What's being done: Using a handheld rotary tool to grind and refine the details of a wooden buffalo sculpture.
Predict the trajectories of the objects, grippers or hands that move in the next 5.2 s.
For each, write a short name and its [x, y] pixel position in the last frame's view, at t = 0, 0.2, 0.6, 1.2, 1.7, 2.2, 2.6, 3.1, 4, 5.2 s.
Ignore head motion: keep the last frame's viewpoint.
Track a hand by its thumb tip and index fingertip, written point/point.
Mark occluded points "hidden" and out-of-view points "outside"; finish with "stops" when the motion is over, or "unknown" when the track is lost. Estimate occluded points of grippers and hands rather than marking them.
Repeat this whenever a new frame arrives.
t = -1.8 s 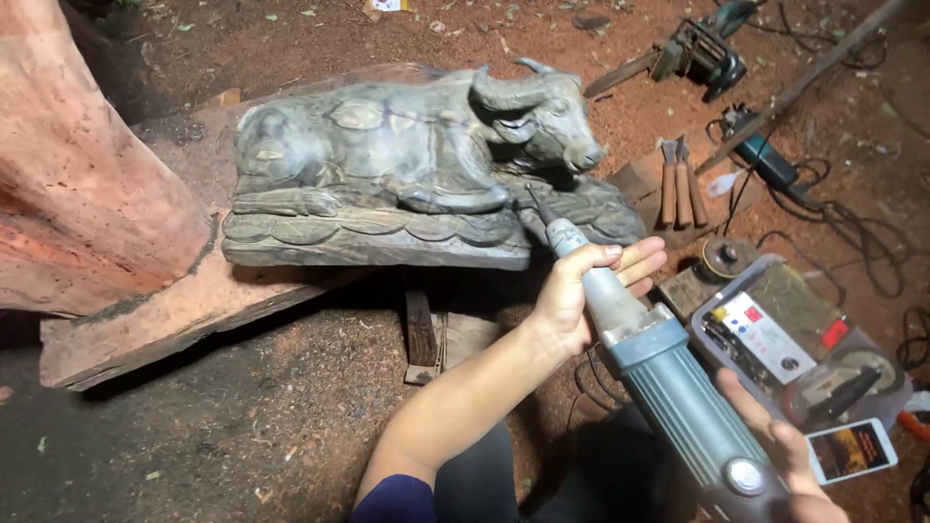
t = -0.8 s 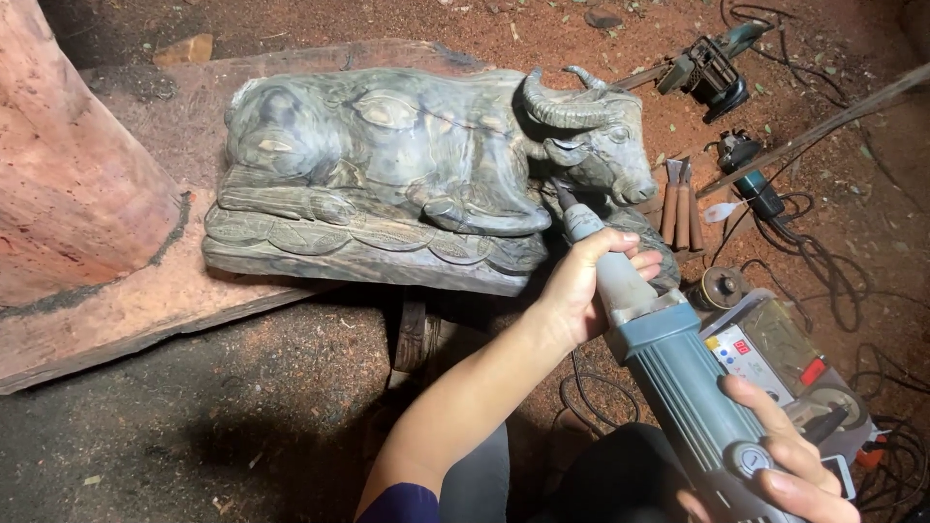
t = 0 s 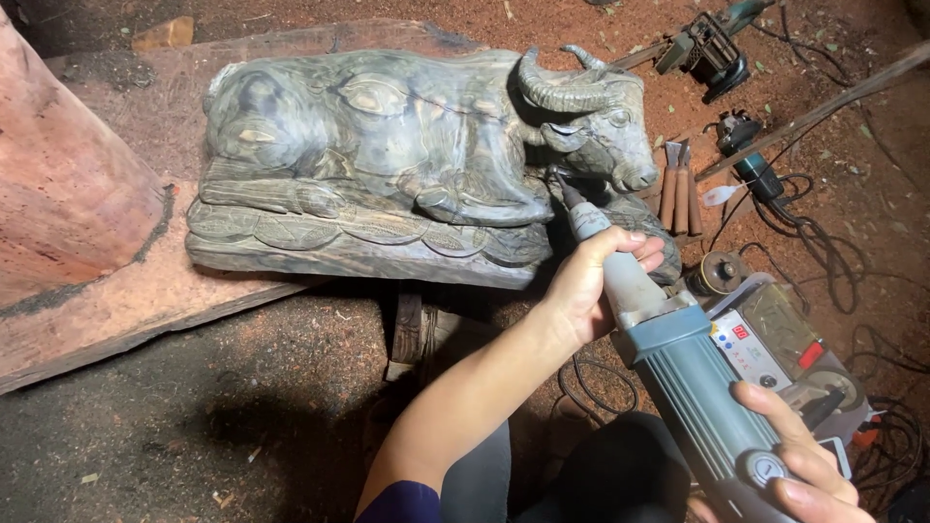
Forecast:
teal and gray handheld rotary grinder: [670, 350] [668, 351] [666, 350] [666, 354] [665, 362] [665, 363] [663, 362] [657, 365] [665, 377] [670, 383]
left hand: [638, 241]/[649, 237] [635, 243]/[649, 240] [635, 244]/[647, 241] [635, 244]/[644, 246] [636, 251]/[639, 256] [634, 251]/[665, 246] [637, 251]/[652, 254] [635, 250]/[661, 246] [647, 261]/[663, 242] [656, 265]/[665, 240]
right hand: [690, 502]/[783, 475] [686, 505]/[777, 483] [679, 497]/[771, 480] [677, 501]/[766, 489] [681, 517]/[758, 506] [674, 518]/[754, 505] [670, 515]/[753, 503] [662, 516]/[741, 506] outside outside

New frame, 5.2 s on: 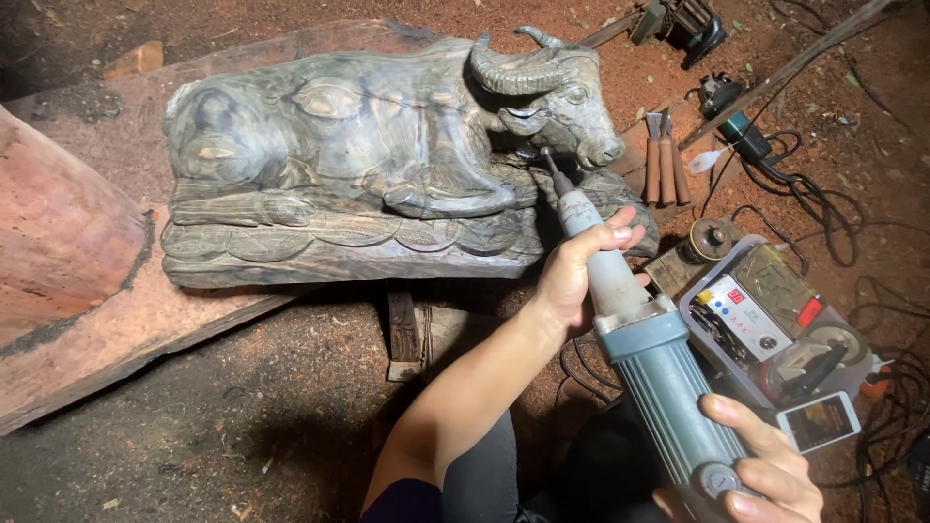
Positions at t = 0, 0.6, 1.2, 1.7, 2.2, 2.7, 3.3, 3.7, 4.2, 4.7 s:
teal and gray handheld rotary grinder: [648, 350] [650, 354] [680, 378] [734, 424] [669, 398] [660, 375] [662, 372] [653, 375] [647, 373] [644, 368]
left hand: [624, 235]/[636, 210] [629, 239]/[649, 220] [668, 251]/[678, 226] [702, 282]/[741, 285] [660, 276]/[670, 259] [651, 261]/[649, 239] [648, 252]/[647, 231] stops
right hand: [657, 489]/[734, 485] [657, 496]/[732, 490] [664, 488]/[768, 514] unknown

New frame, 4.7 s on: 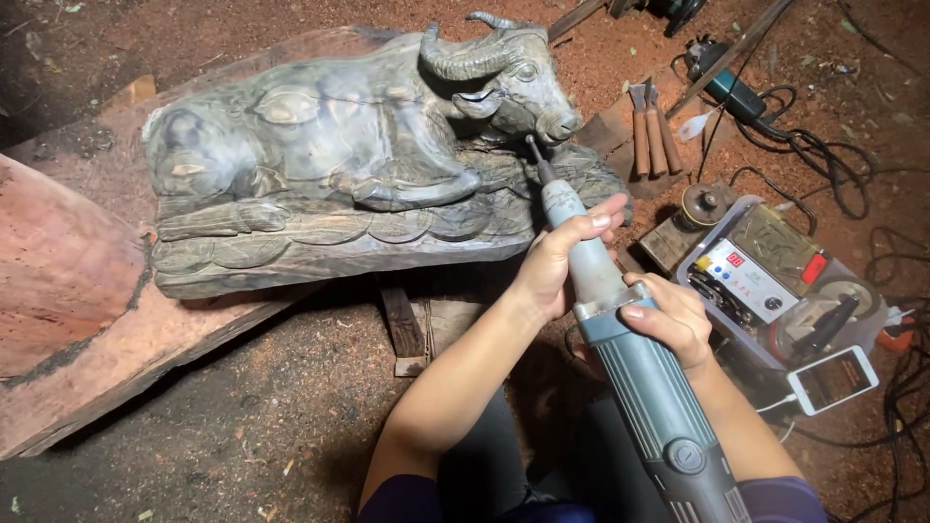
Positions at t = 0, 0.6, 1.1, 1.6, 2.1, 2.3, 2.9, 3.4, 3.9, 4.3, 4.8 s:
teal and gray handheld rotary grinder: [622, 336] [630, 343] [626, 343] [626, 341] [627, 335] [628, 337] [628, 339] [628, 345] [638, 354] stops
left hand: [611, 223]/[620, 201] [614, 228]/[620, 205] [612, 225]/[620, 201] [613, 225]/[624, 207] [614, 222]/[626, 200] [613, 219]/[624, 200] [616, 222]/[627, 200] [613, 228]/[628, 212] [611, 234]/[630, 236] [615, 232]/[625, 246] [614, 234]/[625, 246]
right hand: [616, 332]/[615, 308] [619, 341]/[618, 317] [620, 338]/[618, 316] [623, 334]/[616, 314] [615, 332]/[613, 309] [619, 332]/[617, 311] [619, 329]/[617, 312] [617, 342]/[612, 321] [627, 355]/[624, 332] stops

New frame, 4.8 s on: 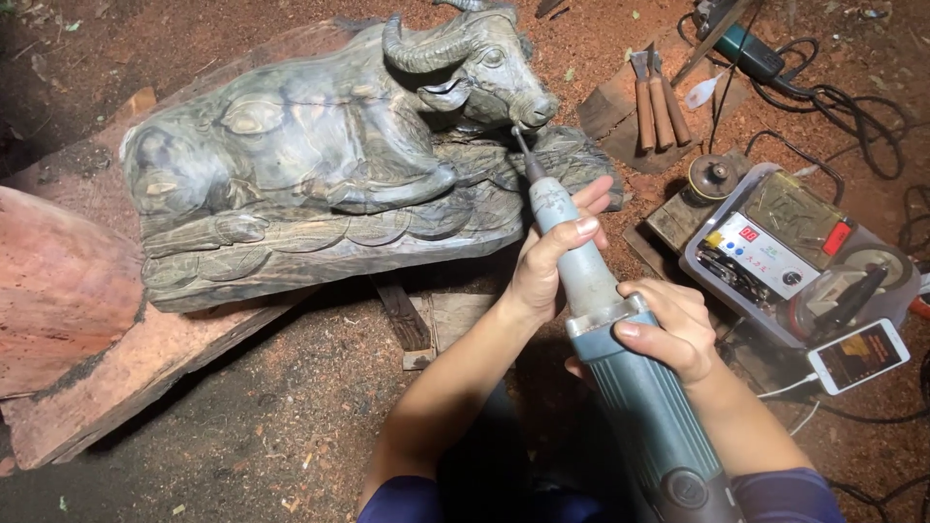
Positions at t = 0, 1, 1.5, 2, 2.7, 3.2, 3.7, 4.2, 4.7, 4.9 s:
teal and gray handheld rotary grinder: [622, 349] [628, 373] [616, 353] stops
left hand: [593, 223]/[609, 234] [600, 243]/[617, 251] [594, 223]/[598, 235] [597, 217]/[600, 234] [598, 227]/[600, 234] [598, 227]/[601, 233] [598, 225]/[598, 234] [597, 224]/[599, 231] [599, 225]/[601, 228] [600, 226]/[607, 219]
right hand: [608, 349]/[603, 333] [620, 369]/[610, 354] [622, 340]/[607, 333] [624, 342]/[613, 325] [625, 347]/[613, 330] stops

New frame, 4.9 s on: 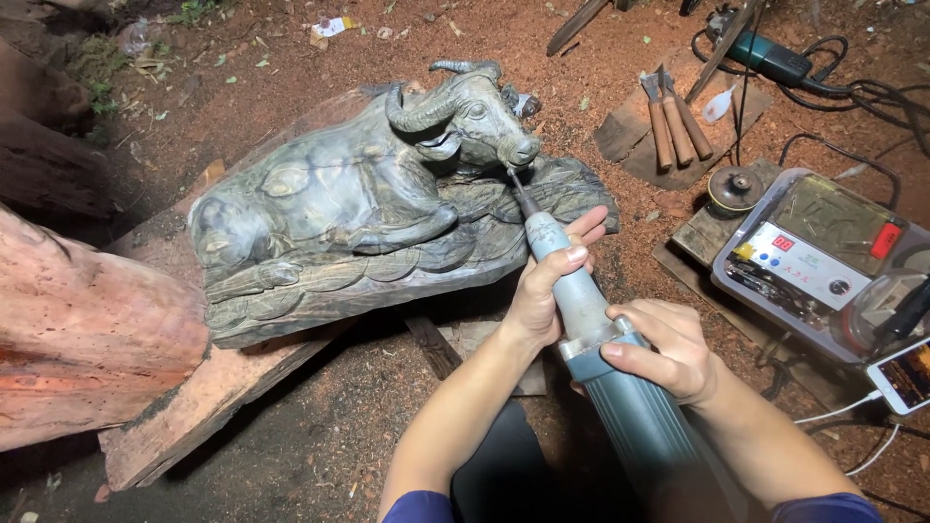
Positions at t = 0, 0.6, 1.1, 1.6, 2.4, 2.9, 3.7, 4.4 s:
teal and gray handheld rotary grinder: [610, 369] [616, 379] [618, 362] [622, 367] [644, 341] [637, 325] [636, 334] [635, 338]
left hand: [583, 250]/[595, 242] [584, 258]/[600, 272] [580, 244]/[595, 260] [589, 248]/[600, 262] [623, 223]/[634, 234] [614, 213]/[622, 223] [615, 221]/[625, 216] [612, 226]/[623, 214]
right hand: [615, 363]/[598, 350] [617, 368]/[600, 363] [621, 356]/[605, 343] [622, 355]/[609, 347] [650, 342]/[639, 318] [643, 326]/[631, 301] [638, 336]/[629, 318] [633, 341]/[625, 324]

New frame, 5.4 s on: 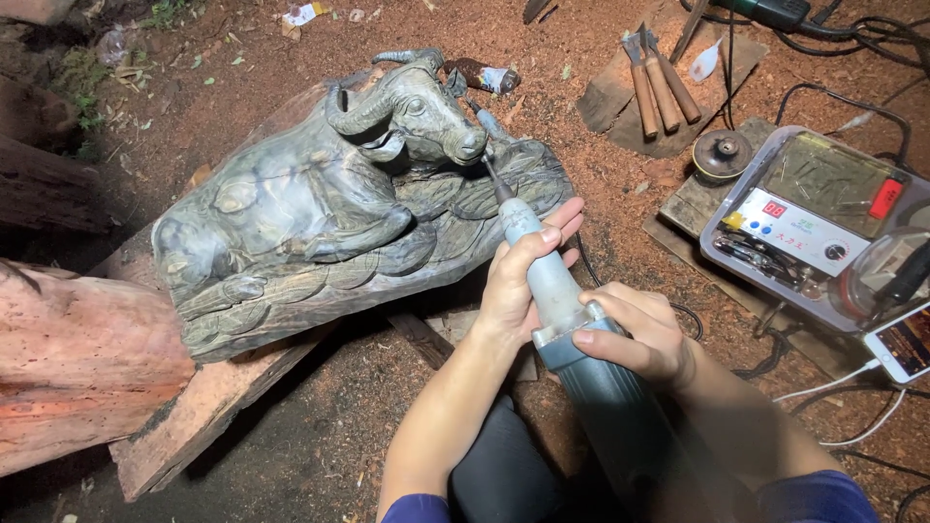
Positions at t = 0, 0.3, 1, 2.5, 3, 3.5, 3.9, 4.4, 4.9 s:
teal and gray handheld rotary grinder: [584, 352] [587, 365] [603, 453] [579, 347] [580, 328] [577, 334] [577, 341] [575, 349] [574, 354]
left hand: [558, 233]/[572, 205] [557, 245]/[574, 214] [525, 308]/[533, 332] [564, 213]/[585, 201] [563, 195]/[572, 214] [562, 201]/[574, 211] [561, 213]/[582, 208] [561, 219]/[576, 221] [559, 226]/[570, 229]
right hand: [584, 354]/[569, 340] [585, 367]/[569, 352] [602, 437]/[587, 445] [569, 350]/[552, 333] [576, 324]/[563, 316] [567, 320]/[571, 286] [567, 326]/[573, 290] [566, 338]/[572, 297] [561, 344]/[569, 303]

